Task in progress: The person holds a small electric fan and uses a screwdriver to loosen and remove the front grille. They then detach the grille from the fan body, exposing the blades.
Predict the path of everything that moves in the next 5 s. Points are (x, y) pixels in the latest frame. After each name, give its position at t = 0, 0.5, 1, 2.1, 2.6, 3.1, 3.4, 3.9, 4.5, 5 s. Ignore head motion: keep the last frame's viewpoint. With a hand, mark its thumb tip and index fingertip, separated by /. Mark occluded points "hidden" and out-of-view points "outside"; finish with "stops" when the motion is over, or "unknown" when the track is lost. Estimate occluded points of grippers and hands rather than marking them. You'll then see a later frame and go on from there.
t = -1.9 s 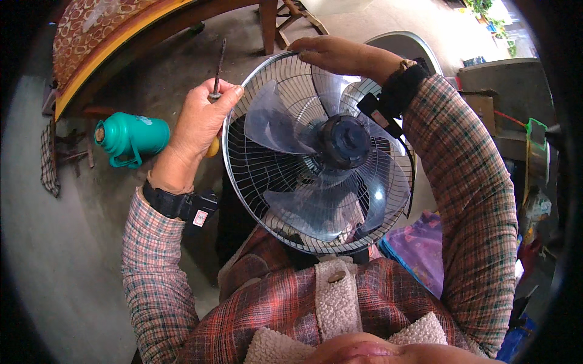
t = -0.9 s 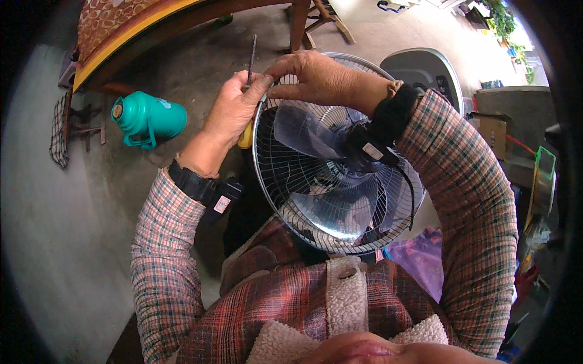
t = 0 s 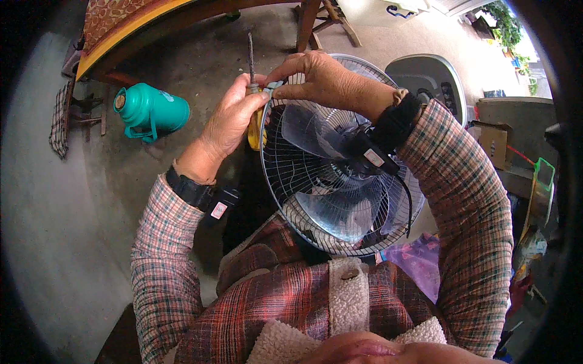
yellow-handled screwdriver: (254, 93) (254, 90) (247, 94) (246, 96) (246, 98) (248, 97) (241, 100) (234, 105) (228, 158) (225, 158)
left hand: (264, 89)/(270, 84) (265, 90)/(273, 73) (261, 94)/(265, 80) (268, 96)/(264, 82) (269, 96)/(262, 88) (268, 90)/(263, 84) (263, 96)/(260, 84) (250, 101)/(248, 88) (222, 169)/(228, 144) (219, 171)/(224, 149)
right hand: (276, 98)/(266, 82) (275, 99)/(267, 85) (279, 98)/(262, 83) (287, 90)/(271, 84) (290, 91)/(272, 84) (280, 102)/(268, 87) stops

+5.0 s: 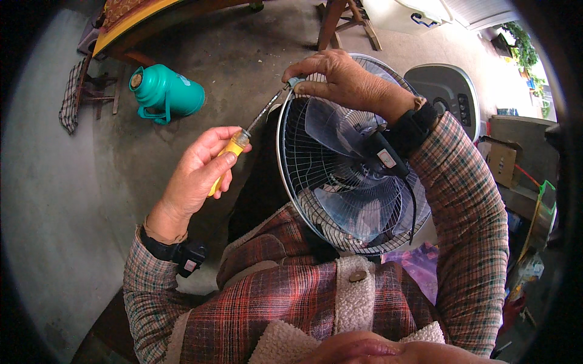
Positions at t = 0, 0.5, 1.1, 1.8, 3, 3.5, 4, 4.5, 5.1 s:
yellow-handled screwdriver: (240, 141) (242, 141) (241, 142) (242, 142) (241, 137) (242, 133) (241, 128) (240, 128) (236, 119)
left hand: (233, 153)/(239, 132) (234, 152)/(240, 132) (229, 148)/(241, 139) (230, 149)/(241, 139) (237, 147)/(237, 130) (239, 146)/(240, 138) (236, 138)/(233, 135) (236, 145)/(232, 136) (228, 138)/(225, 116)

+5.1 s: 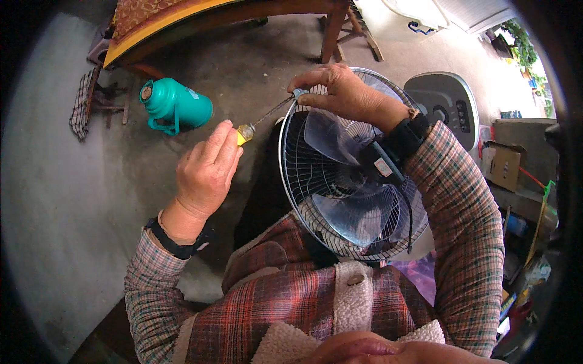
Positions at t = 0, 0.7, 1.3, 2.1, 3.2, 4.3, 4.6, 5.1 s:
yellow-handled screwdriver: (244, 134) (244, 141) (248, 142) (243, 134) (241, 153) (215, 108) (210, 130) (189, 333)
left hand: (237, 151)/(234, 131) (242, 156)/(238, 140) (243, 154)/(244, 145) (240, 148)/(233, 130) (242, 155)/(239, 162) (213, 117)/(220, 103) (199, 142)/(209, 115) (179, 353)/(192, 347)

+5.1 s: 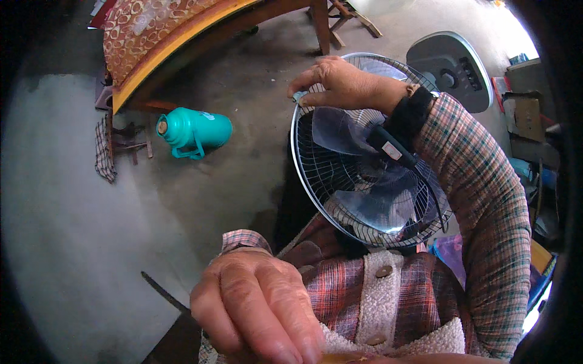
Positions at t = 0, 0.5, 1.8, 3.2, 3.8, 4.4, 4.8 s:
electric fan with wire grille: (372, 148) (374, 150) (373, 149) (391, 158) (389, 151) (390, 148) (384, 145)
yellow-handled screwdriver: (241, 339) (374, 312) stops
left hand: (223, 351)/(233, 345) (286, 167)/(274, 120) (300, 79)/(307, 84) (303, 77)/(300, 89) (296, 73)/(294, 87) stops
right hand: (304, 102)/(293, 92) (304, 103)/(294, 93) (308, 98)/(290, 70) (422, 247)/(425, 238) (441, 212)/(434, 202) (459, 189)/(451, 189) (448, 163)/(442, 163)

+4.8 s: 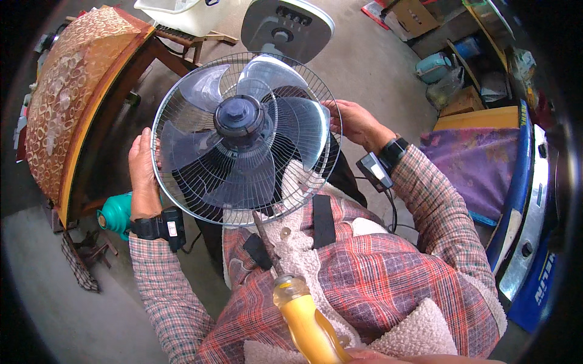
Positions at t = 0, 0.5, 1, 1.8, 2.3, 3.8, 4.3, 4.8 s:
right hand: (326, 102)/(322, 106) (325, 92)/(317, 97) (329, 73)/(319, 82) (305, 58)/(299, 69) (305, 60)/(299, 68) (338, 130)/(331, 122) (339, 139)/(339, 139) (340, 146)/(338, 140)

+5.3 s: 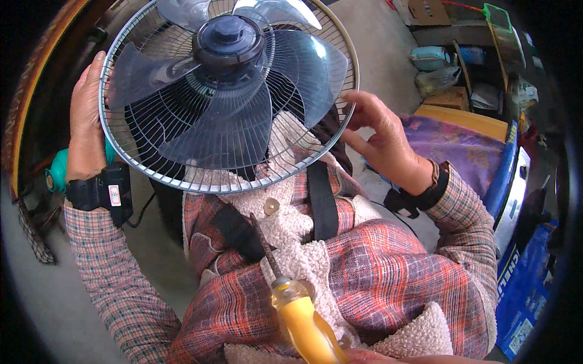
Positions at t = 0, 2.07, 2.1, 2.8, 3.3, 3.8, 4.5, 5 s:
left hand: (103, 53)/(111, 64) (115, 47)/(120, 60) (114, 47)/(120, 60) (114, 48)/(121, 61) (106, 56)/(113, 69) (98, 58)/(105, 72) (100, 58)/(106, 73) (95, 60)/(101, 72)
right hand: (344, 131)/(344, 100) (269, 181)/(252, 175) (269, 181)/(251, 175) (270, 182)/(254, 174) (261, 197)/(244, 187) (268, 211)/(245, 198) (301, 197)/(280, 188) (344, 149)/(334, 143)

